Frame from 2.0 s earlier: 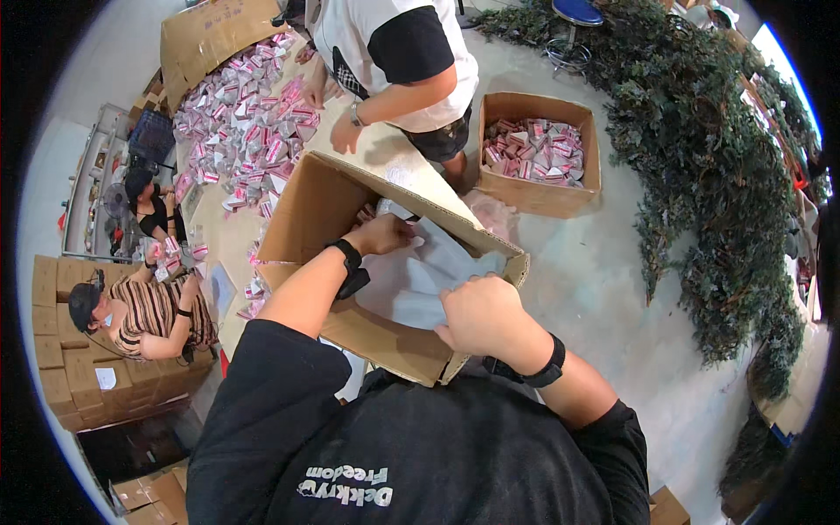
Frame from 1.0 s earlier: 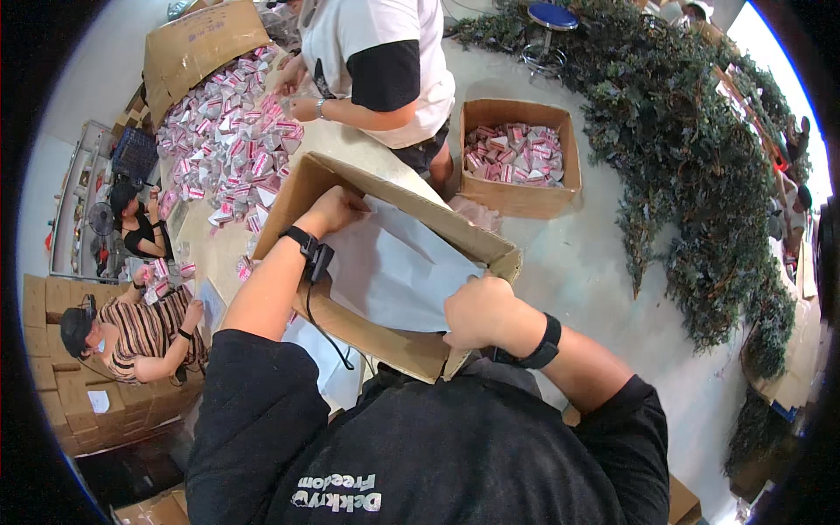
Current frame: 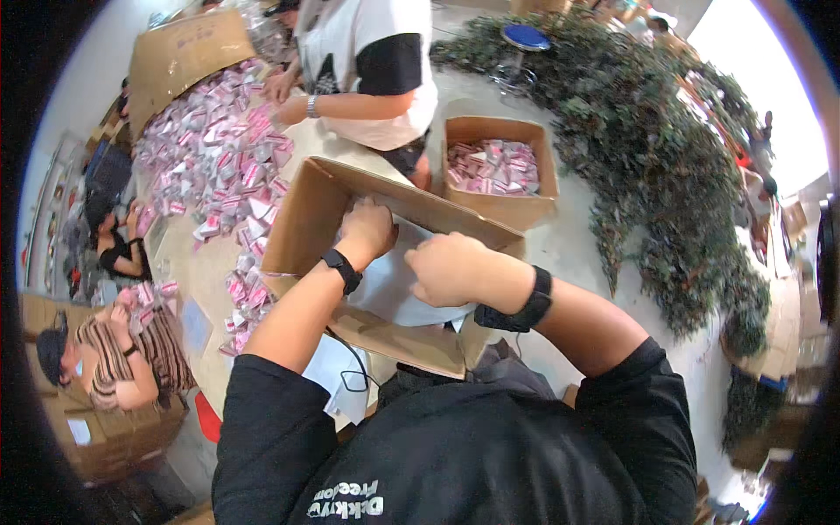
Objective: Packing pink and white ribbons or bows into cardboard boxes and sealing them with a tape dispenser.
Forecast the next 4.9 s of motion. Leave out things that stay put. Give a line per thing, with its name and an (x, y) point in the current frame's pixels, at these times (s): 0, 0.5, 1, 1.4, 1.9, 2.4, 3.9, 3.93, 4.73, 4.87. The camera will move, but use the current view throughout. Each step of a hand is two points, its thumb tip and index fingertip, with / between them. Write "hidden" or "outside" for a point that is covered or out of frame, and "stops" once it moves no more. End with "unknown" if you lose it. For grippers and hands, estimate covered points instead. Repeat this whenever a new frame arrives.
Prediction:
brown cardboard box: (391, 266) (413, 231) (385, 251) (395, 250) (355, 287) (366, 280) (386, 253) (388, 253) (423, 242) (427, 240)
white liner sheet: (394, 278) (362, 232) (384, 262) (361, 243) stops
bunch of pink and white packets: hidden hidden hidden hidden (248, 355) (265, 336) (450, 278) (449, 284) (431, 270) (431, 270)
left hand: (394, 235)/(378, 225) (392, 266)/(403, 253) (406, 227)/(413, 213) (253, 391)/(255, 381) (292, 421)/(280, 414) (265, 346)/(248, 331) (441, 267)/(440, 254) (446, 271)/(446, 260) (270, 292)/(255, 290) (278, 291)/(267, 290)
right hand: (426, 297)/(431, 277) (419, 296)/(427, 290) (419, 296)/(427, 289) (456, 306)/(466, 280) (367, 343)/(362, 295) (376, 327)/(374, 281) (504, 227)/(503, 208) (503, 228)/(502, 208) (529, 215)/(523, 202) (532, 217)/(528, 204)

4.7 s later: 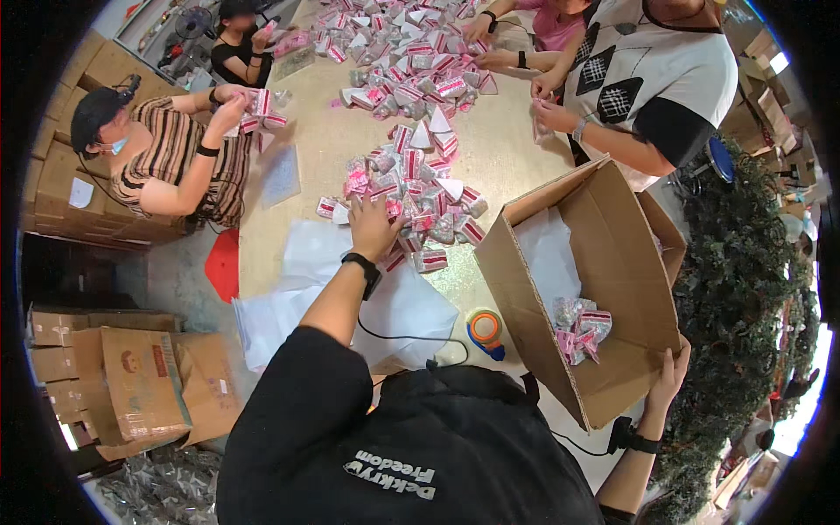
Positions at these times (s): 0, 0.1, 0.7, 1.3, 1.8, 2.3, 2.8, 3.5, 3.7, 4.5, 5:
bunch of pink and white packets: (390, 207) (401, 214) (417, 182) (593, 186) (557, 252) stops
bunch of pink and white packets: hidden hidden hidden hidden (410, 223) (395, 231) (387, 233) (641, 355) (583, 307) (589, 329) (589, 329)
bunch of pink and white packets: hidden hidden hidden hidden hidden hidden hidden (356, 211) (356, 211) (386, 205) (368, 187)
left hand: (401, 214)/(386, 200) (406, 215)/(395, 206) (395, 152)/(394, 139) (616, 150)/(610, 136) (392, 195)/(385, 204) (385, 243)/(368, 221) (353, 212)/(348, 200) (658, 350)/(661, 321) (583, 367)/(603, 348) (381, 214)/(373, 208) (338, 138)/(345, 138)

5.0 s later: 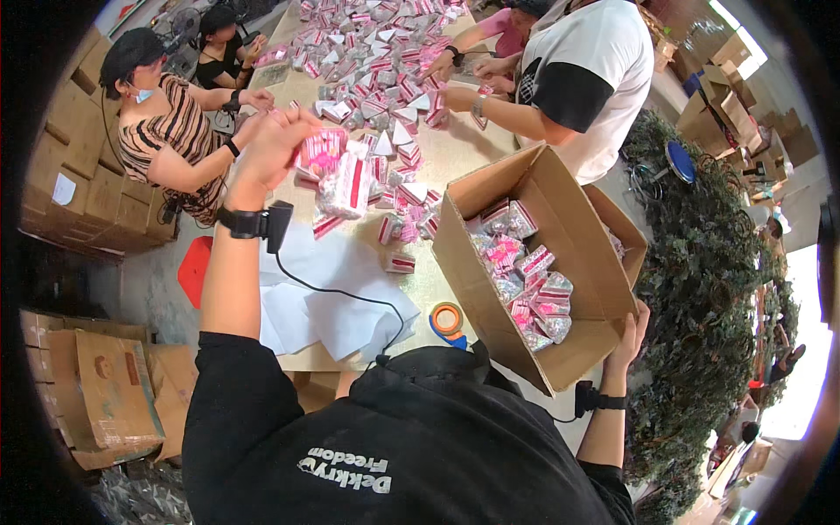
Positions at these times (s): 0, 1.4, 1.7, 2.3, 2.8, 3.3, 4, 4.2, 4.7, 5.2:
brown cardboard box: (535, 266) (519, 302) (525, 285) (507, 287) (520, 276) (515, 278) (518, 274) (515, 278) (516, 288) (517, 288)
bunch of pink and white packets: (336, 171) (487, 291) (487, 291) (487, 291) (487, 291) hidden hidden hidden hidden hidden
blue and orange tape dispenser: (448, 324) (448, 324) (448, 324) (448, 324) (448, 324) (448, 324) (448, 324) (448, 324) (448, 324) (405, 333)
left hand: (314, 126)/(320, 127) (403, 267)/(404, 249) (421, 287)/(414, 277) (466, 298)/(455, 291) (445, 290)/(456, 234) (463, 263)/(434, 221) (513, 268)/(514, 209) (499, 242)/(494, 191) (503, 253)/(485, 199) (499, 255)/(482, 196)
right hand: (633, 314)/(633, 300) (624, 315)/(626, 298) (614, 288)/(627, 268) (544, 324)/(543, 308) (590, 342)/(593, 300) (537, 340)/(573, 285) (533, 319)/(572, 277) (535, 320)/(573, 280) (460, 373)/(450, 372) (409, 332)/(404, 356)

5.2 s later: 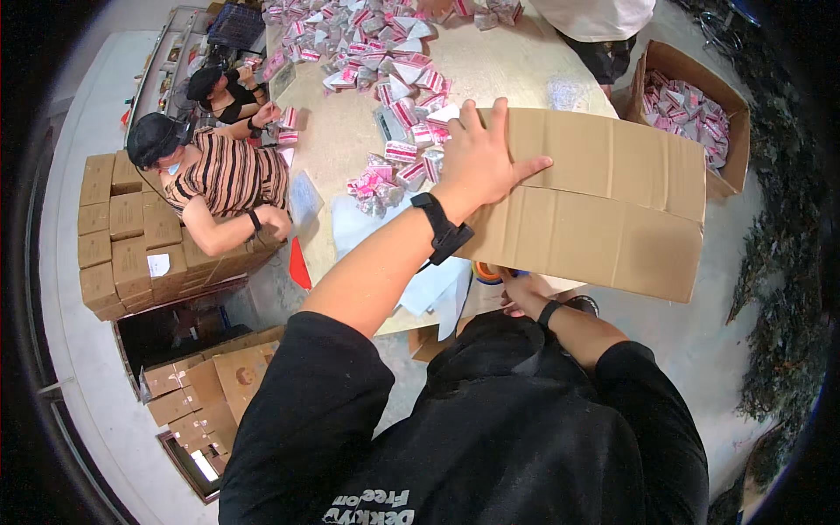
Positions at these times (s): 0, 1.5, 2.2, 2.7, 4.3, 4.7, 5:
brown cardboard box: (584, 201) (587, 222) (594, 257) (588, 259) (595, 243) (588, 241) (587, 234)
blue and orange tape dispenser: (495, 272) (627, 348) (612, 243) (606, 233) (654, 282) (748, 305) (726, 299)
left hand: (546, 164)/(497, 100) (540, 189)/(494, 131) (551, 236)/(531, 187) (548, 256)/(559, 261) (492, 212)/(492, 216) (478, 206)/(479, 209) (478, 193)/(478, 196)
right hand: (497, 270)/(502, 295) (630, 363)/(620, 339) (630, 271)/(616, 214) (628, 256)/(607, 201) (681, 309)/(651, 273) (761, 329)/(749, 297) (740, 316)/(727, 289)

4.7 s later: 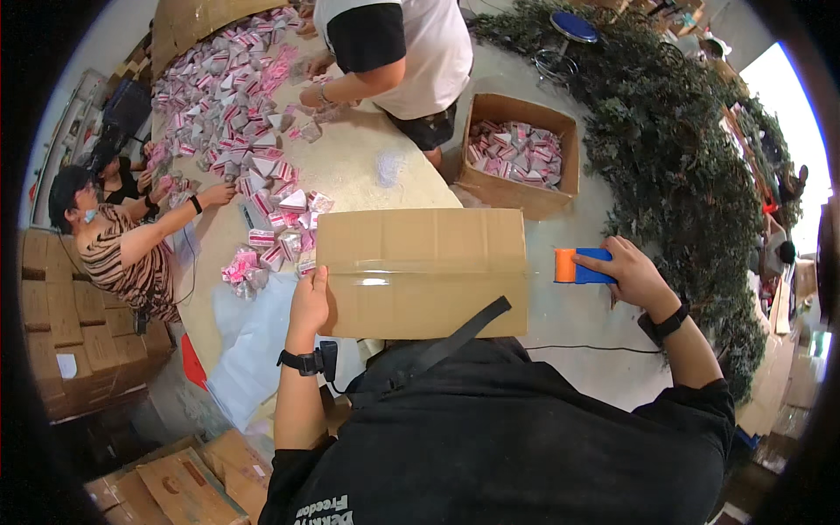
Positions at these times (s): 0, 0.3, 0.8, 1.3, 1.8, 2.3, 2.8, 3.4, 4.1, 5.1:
brown cardboard box: (421, 273) (420, 269) (417, 254) (400, 237) (384, 255) stops
blue and orange tape dispenser: (584, 265) (566, 272) (531, 294) (505, 322) (560, 290) (537, 299) (561, 255) (545, 252) (537, 248) (513, 265)
left hand: (323, 266)/(327, 271) (321, 255)/(324, 260) (352, 211)/(322, 200) (463, 326)/(470, 266) outside outside outside outside outside outside
right hand: (610, 277)/(579, 258) (588, 280)/(560, 264) (548, 313)/(527, 284) (505, 323)/(494, 309) (585, 303)/(534, 270) (580, 296)/(524, 277) (585, 256)/(554, 234) (576, 248)/(536, 231) (570, 250)/(530, 233) (550, 267)/(503, 253)

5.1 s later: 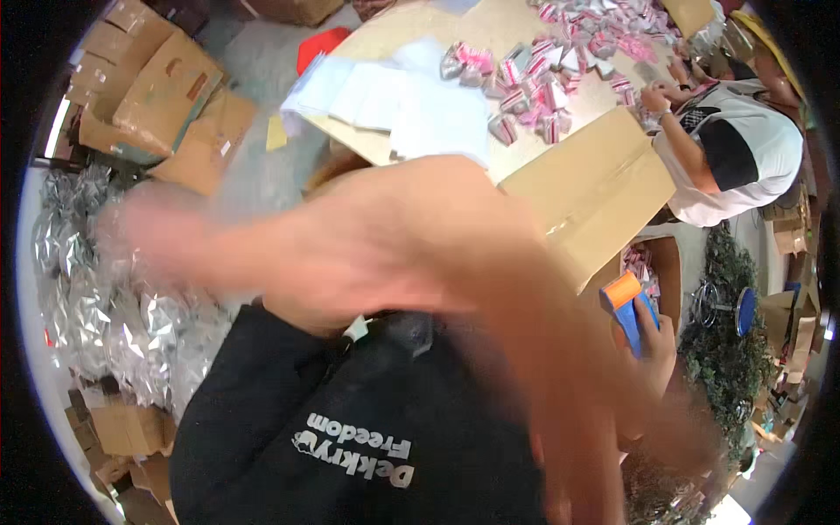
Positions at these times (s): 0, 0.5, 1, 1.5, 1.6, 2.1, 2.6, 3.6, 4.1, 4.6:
brown cardboard box: (591, 194) (591, 194) (591, 194) (591, 194) (591, 194) (584, 187) (589, 182) (588, 179) (582, 216) (589, 229)
blue and orange tape dispenser: (630, 311) (565, 306) (580, 319) (576, 322) (577, 319) (539, 282) (525, 282) (585, 283) (605, 273) (541, 302)
left hand: (155, 227)/(606, 415) (538, 263)/(542, 276) (500, 176)/(495, 188) (483, 175)/(472, 182) (482, 179)/(473, 187) (517, 137)/(501, 124) (548, 184)/(520, 132) (515, 237)/(521, 191) (457, 169)/(468, 148) (561, 203)/(554, 148)
right hand: (634, 344)/(642, 298) (568, 343)/(575, 300) (579, 356)/(588, 316) (579, 353)/(583, 316) (579, 349)/(583, 313) (543, 291)/(547, 270) (519, 313)/(533, 267) (590, 296)/(595, 264) (609, 282)/(613, 279) (550, 310)/(549, 294)

